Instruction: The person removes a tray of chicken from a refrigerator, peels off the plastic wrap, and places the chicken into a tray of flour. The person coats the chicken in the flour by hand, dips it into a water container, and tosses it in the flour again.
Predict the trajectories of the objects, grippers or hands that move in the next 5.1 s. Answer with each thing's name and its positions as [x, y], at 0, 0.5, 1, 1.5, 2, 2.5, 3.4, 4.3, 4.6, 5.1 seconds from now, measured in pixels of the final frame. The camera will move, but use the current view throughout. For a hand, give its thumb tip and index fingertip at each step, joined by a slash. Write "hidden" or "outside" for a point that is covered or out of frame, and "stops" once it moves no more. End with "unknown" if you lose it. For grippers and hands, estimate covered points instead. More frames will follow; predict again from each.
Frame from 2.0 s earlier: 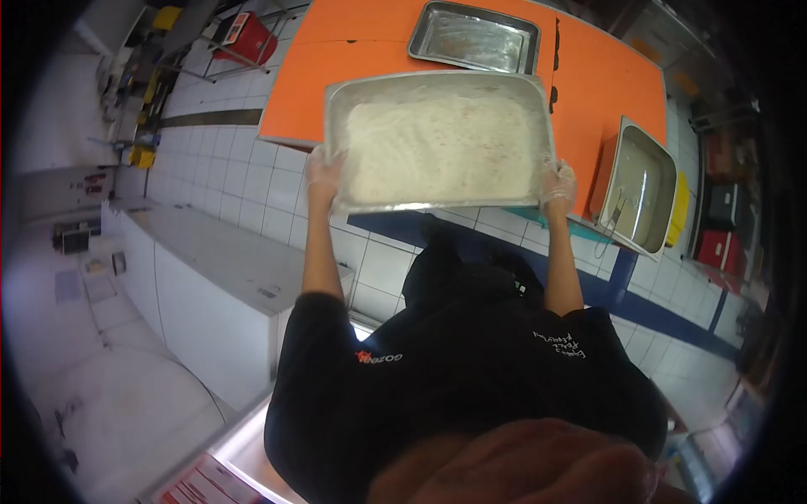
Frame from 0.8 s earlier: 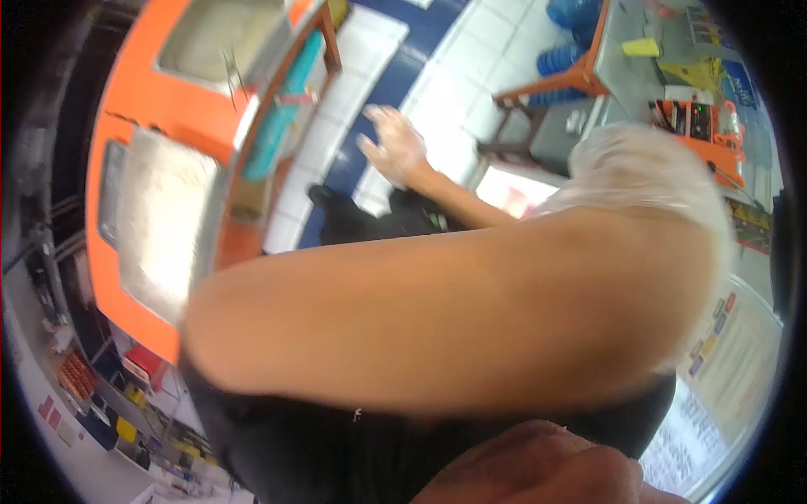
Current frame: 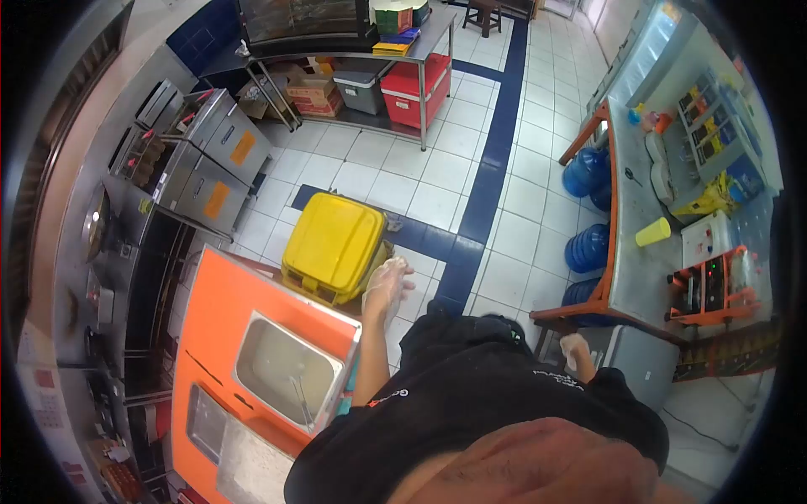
steel fryer cabinet door: [208, 197] [208, 197] [208, 197] [208, 197] [208, 197] [210, 192] [212, 190] [205, 221] [201, 230] [204, 252]
left hand: [401, 261]/[407, 264] [366, 160]/[370, 168] [305, 172]/[316, 174] [221, 152]/[230, 150] [198, 164]/[206, 165] [198, 170]/[204, 163] [202, 170]/[209, 162] [202, 220]/[202, 229] [180, 234]/[193, 243] [170, 246]/[181, 252]
right hand: [569, 354]/[569, 354] [541, 251]/[542, 254] [457, 104]/[462, 110] [358, 88]/[362, 90] [317, 82]/[319, 84] [267, 87]/[272, 87] [241, 97]/[243, 97] [242, 116]/[241, 122] [238, 152]/[237, 160] [234, 197]/[233, 198]

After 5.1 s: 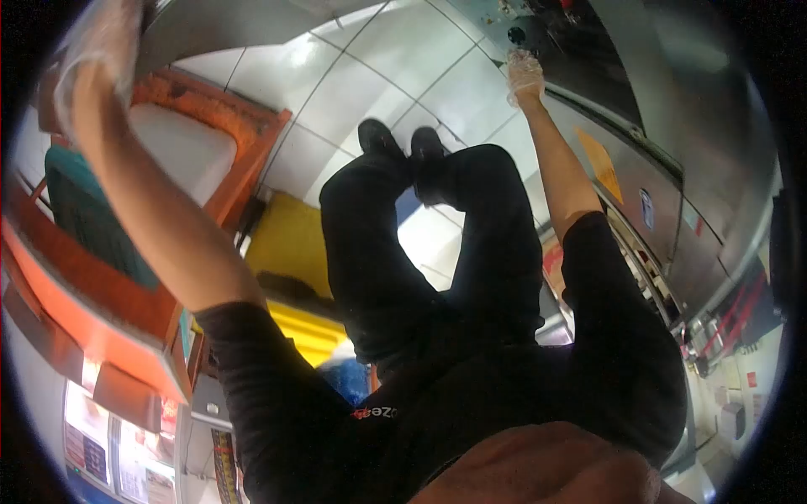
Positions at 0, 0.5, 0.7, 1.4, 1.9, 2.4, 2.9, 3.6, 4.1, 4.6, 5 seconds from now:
steel fryer cabinet door: [246, 19] outside outside outside [566, 109] outside outside hidden hidden hidden hidden
small black fryer control knob: [517, 35] [517, 14] [515, 15] [520, 37] [520, 37] hidden hidden hidden hidden hidden hidden
glass refrigerator door: [86, 435] [86, 435] [86, 435] [86, 435] [86, 435] [86, 435] [86, 435] [86, 435] [86, 435] [109, 426] [97, 417]
right hand: [511, 62]/[512, 53] [506, 5]/[508, 2] [523, 8]/[519, 0] [505, 39]/[506, 36] [562, 232]/[551, 220] [604, 282]/[593, 283] [431, 388]/[441, 372] [286, 403]/[290, 403] [184, 434]/[184, 431] [118, 429]/[120, 427] [92, 396]/[92, 392]

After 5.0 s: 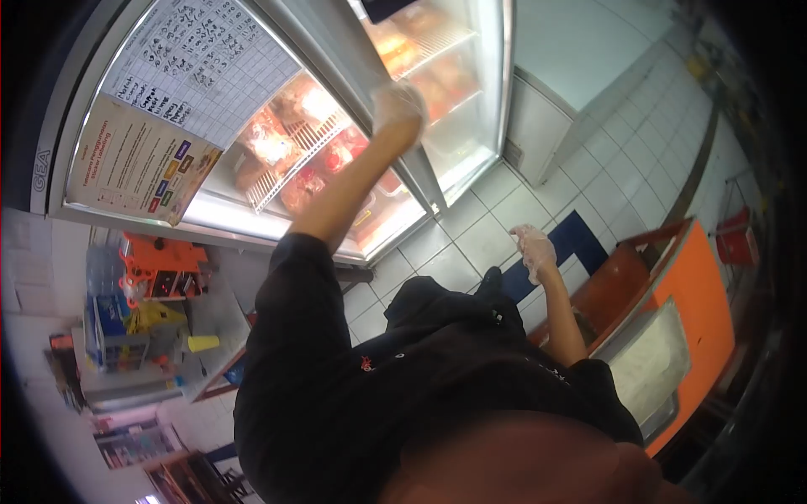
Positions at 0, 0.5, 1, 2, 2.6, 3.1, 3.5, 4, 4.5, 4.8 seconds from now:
glass refrigerator door: [441, 94] [557, 71] [596, 55] stops
small steel chicken tray: hidden hidden hidden outside outside outside outside [467, 137] [502, 330] [554, 375]
clear plastic wrap: hidden hidden hidden hidden hidden hidden outside [467, 137] [502, 330] [554, 375]
bunch of raw chicken pieces: hidden hidden hidden hidden hidden hidden outside [474, 147] [501, 338] [554, 381]
left hand: [406, 119]/[408, 107] [473, 162]/[464, 153] [409, 109]/[405, 116] [382, 131]/[384, 145] [432, 51]/[435, 55] [456, 27]/[458, 24] [414, 15]/[423, 18] [421, 169]/[427, 159] [453, 335]/[463, 320] [513, 376]/[525, 367]
right hand: [509, 240]/[509, 234] [557, 212]/[556, 205] [492, 56]/[497, 59] outside outside outside outside [486, 199]/[503, 194] [478, 390]/[520, 384] [522, 418]/[556, 416]

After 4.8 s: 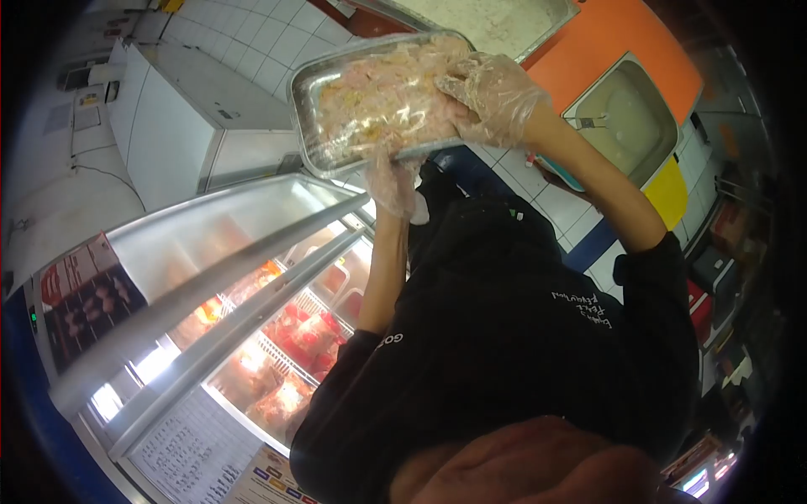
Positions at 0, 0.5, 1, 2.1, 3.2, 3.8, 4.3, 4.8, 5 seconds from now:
small steel chicken tray: [385, 101] outside outside outside outside outside outside outside outside
clear plastic wrap: [385, 101] outside outside outside outside outside outside outside outside
bunch of raw chicken pieces: [393, 98] outside outside outside outside outside outside stops
left hand: [408, 150]/[396, 137] [331, 14]/[347, 12] outside outside outside outside outside outside outside
right hand: [459, 120]/[445, 72] outside outside outside outside outside outside outside outside

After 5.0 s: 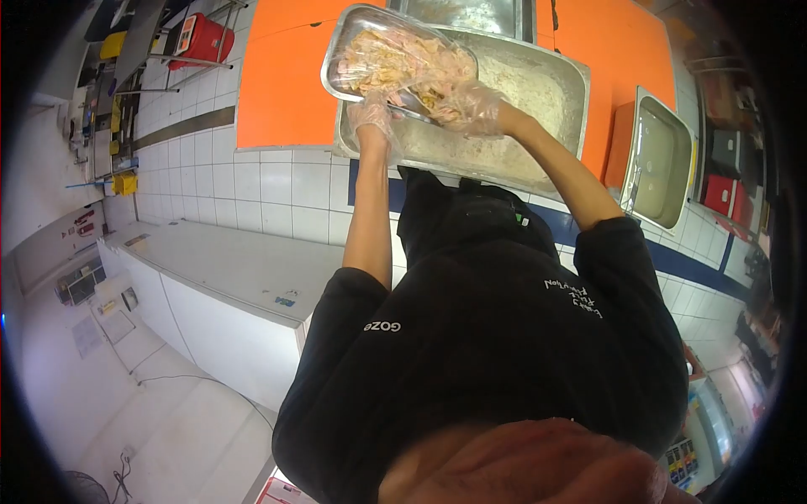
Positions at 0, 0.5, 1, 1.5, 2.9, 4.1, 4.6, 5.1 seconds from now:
small steel chicken tray: [400, 63] [398, 66] [412, 69] [393, 66] [408, 80] [386, 106] [359, 114] [368, 117]
clear plastic wrap: [385, 54] [384, 60] [395, 58] [378, 60] [390, 71] [374, 98] [348, 105] [358, 108]
bunch of raw chicken pieces: [419, 73] [416, 71] [443, 90] [448, 100] [478, 124] [495, 129] stops
left hand: [379, 90]/[392, 95] [380, 97]/[391, 95] [398, 97]/[402, 107] [379, 92]/[385, 93] [381, 96]/[396, 100] [351, 127]/[363, 126] [323, 143]/[333, 134] [333, 145]/[340, 135]
right hand: [447, 124]/[440, 98] [428, 109]/[416, 95] [436, 99]/[445, 97] [466, 134]/[469, 122] [433, 119]/[427, 100] [435, 111]/[433, 99] [503, 110]/[497, 100] [508, 117]/[499, 104]

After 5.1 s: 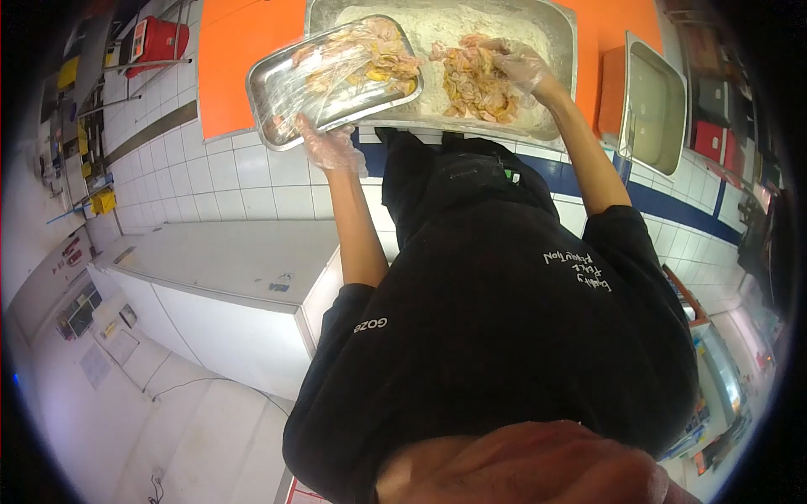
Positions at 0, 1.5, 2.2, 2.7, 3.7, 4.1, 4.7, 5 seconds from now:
small steel chicken tray: [334, 81] [379, 68] [359, 77] [293, 103] [287, 104] [284, 100] [268, 98] [247, 89]
clear plastic wrap: [322, 73] [361, 63] [344, 67] [281, 91] [277, 93] [274, 89] [259, 88] [237, 83]
bunch of raw chicken pieces: [479, 81] [478, 73] [478, 73] [468, 74] [473, 80] [466, 79] [448, 60] [432, 59]
left hand: [298, 117]/[306, 105] [320, 107]/[338, 92] [304, 106]/[324, 100] [251, 163]/[263, 139] [248, 164]/[262, 141] [244, 160]/[256, 139] [239, 156]/[251, 134] [217, 141]/[228, 121]
right hand: [491, 63]/[480, 50] [373, 115]/[360, 102] [406, 112]/[398, 102] [446, 94]/[445, 53] [458, 91]/[457, 60] [446, 70]/[451, 58] [455, 79]/[453, 54] [424, 72]/[414, 43]

